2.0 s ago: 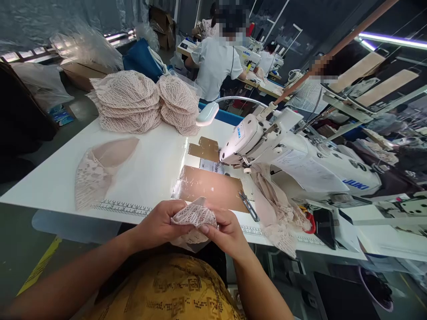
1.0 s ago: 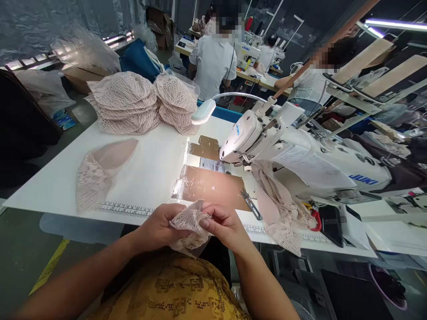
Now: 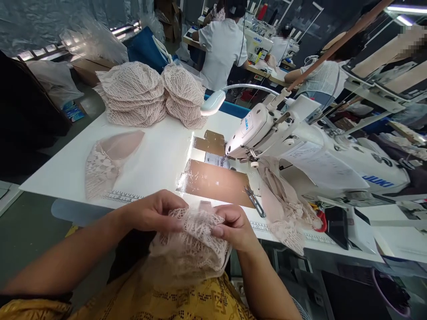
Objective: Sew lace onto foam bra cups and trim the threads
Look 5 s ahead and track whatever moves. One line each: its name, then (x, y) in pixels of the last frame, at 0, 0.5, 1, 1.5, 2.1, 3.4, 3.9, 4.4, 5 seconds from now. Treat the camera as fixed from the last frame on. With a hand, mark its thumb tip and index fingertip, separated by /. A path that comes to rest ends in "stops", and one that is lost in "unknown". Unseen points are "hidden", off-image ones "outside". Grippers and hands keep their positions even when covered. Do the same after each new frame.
pale pink lace-covered foam bra cup: (193, 240) (195, 205) (202, 204) (210, 201) (208, 199) (190, 231) (187, 220) stops
left hand: (182, 221)/(171, 229) (196, 219)/(199, 199) (184, 193)/(196, 184) (178, 201)/(203, 196) (203, 220)/(210, 208) (184, 228)/(192, 199) (190, 215)/(194, 204) (191, 216)/(192, 214) (191, 213)/(186, 217)
right hand: (214, 228)/(216, 234) (215, 203)/(210, 201) (224, 209)/(218, 211) (235, 207)/(227, 203) (241, 198)/(233, 192) (194, 241)/(200, 239) (192, 231)/(195, 229) (194, 220)/(192, 221) (194, 218)/(192, 221)

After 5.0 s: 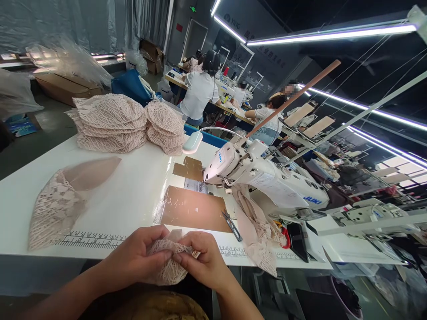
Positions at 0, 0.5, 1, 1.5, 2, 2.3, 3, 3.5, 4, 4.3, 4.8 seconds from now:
pale pink lace-covered foam bra cup: (170, 258) (167, 256) (169, 255) (172, 253) (177, 252) (181, 256) (196, 248) (184, 181) (193, 193) (192, 190) (192, 184)
left hand: (172, 249)/(166, 255) (172, 250)/(167, 256) (171, 252)/(169, 254) (171, 246)/(173, 244) (174, 236)/(172, 245) (179, 235)/(175, 248) (198, 229)/(192, 234) (186, 183)/(181, 190) (203, 202)/(198, 207) (200, 195)/(202, 195) (199, 193)/(204, 190)
right hand: (175, 255)/(172, 258) (175, 252)/(174, 251) (178, 244)/(178, 249) (178, 239)/(179, 247) (195, 231)/(193, 225) (183, 241)/(182, 237) (197, 225)/(198, 230) (218, 203)/(212, 204) (206, 206)/(198, 207) (209, 204)/(199, 199) (207, 202)/(198, 193)

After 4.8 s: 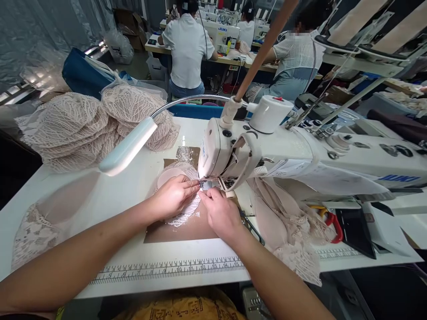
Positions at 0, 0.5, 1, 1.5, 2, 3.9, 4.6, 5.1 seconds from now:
pale pink lace-covered foam bra cup: (177, 192) (175, 183) (145, 195) (67, 213) stops
pale pink lace-covered foam bra cup: (48, 216) (48, 216) (48, 216) (25, 262) (194, 283) (178, 283) (173, 256) (172, 258)
left hand: (195, 195)/(203, 188) (194, 191)/(200, 180) (163, 201)/(164, 181) (6, 243)/(29, 222) (142, 247)/(153, 222) (137, 293)/(148, 281) (148, 263)/(164, 250) unknown
right hand: (210, 203)/(199, 191) (210, 202)/(200, 192) (207, 200)/(201, 194) (189, 231)/(186, 216) (198, 258)/(194, 234) unknown

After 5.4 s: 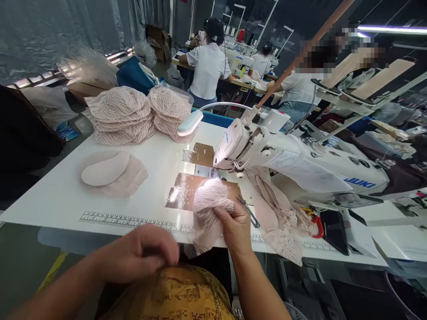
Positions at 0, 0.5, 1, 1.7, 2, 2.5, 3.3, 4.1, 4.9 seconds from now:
pale pink lace-covered foam bra cup: (211, 212) (183, 228) (187, 229) (186, 233) (190, 233) (184, 196) (195, 177) (194, 173) (191, 171)
left hand: (168, 264)/(176, 260) (188, 228)/(189, 225) (190, 234)/(192, 233) (195, 214)/(189, 222) (198, 217)/(194, 222) (177, 171)/(173, 177) (216, 191)/(210, 195) (210, 179)/(214, 175) (202, 186)/(207, 177)
right hand: (213, 208)/(212, 206) (198, 227)/(190, 226) (198, 216)/(197, 221) (197, 212)/(198, 211) (199, 213)/(200, 216) (222, 200)/(219, 199) (218, 194)/(211, 192) (220, 188)/(210, 179) (222, 189)/(211, 182)

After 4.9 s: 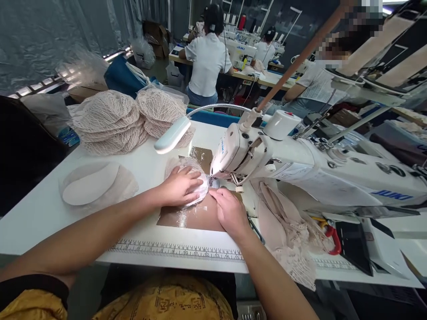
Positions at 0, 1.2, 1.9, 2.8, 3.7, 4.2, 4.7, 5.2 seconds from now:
pale pink lace-covered foam bra cup: (185, 181) (183, 214) (189, 220) hidden (181, 196) (180, 195) (187, 191) (182, 195)
left hand: (197, 198)/(204, 187) (184, 177)/(185, 177) (201, 202)/(208, 192) unknown
right hand: (220, 200)/(208, 192) (216, 205)/(205, 205) (219, 202)/(209, 193) (222, 199)/(211, 196) (216, 224)/(205, 214) (212, 224)/(205, 216) (212, 221)/(203, 212) (211, 224)/(205, 219)

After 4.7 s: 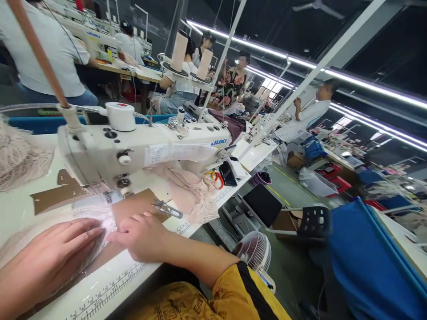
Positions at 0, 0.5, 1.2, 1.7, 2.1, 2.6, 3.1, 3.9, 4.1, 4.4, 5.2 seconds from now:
pale pink lace-covered foam bra cup: (63, 236) (53, 248) (62, 250) (67, 247) (67, 248) (66, 248) (66, 248) (66, 248) (68, 247) (67, 247) (70, 243)
left hand: (88, 246)/(106, 235) (86, 245)/(103, 238) (84, 245)/(106, 236) (97, 246)/(109, 238) (100, 246)/(116, 234) (97, 244)/(111, 234) (97, 244)/(109, 236) (96, 240)/(111, 224) (93, 239)/(108, 221) (94, 237)/(109, 219) (90, 235)/(108, 214)
right hand: (124, 240)/(110, 239) (126, 243)/(116, 244) (135, 240)/(122, 242) (134, 238)/(116, 242) (133, 238)/(115, 241) (132, 237)/(114, 241) (132, 235)/(114, 237) (129, 229)/(117, 231) (130, 229)/(116, 230) (129, 229)/(116, 230) (131, 227)/(116, 226)

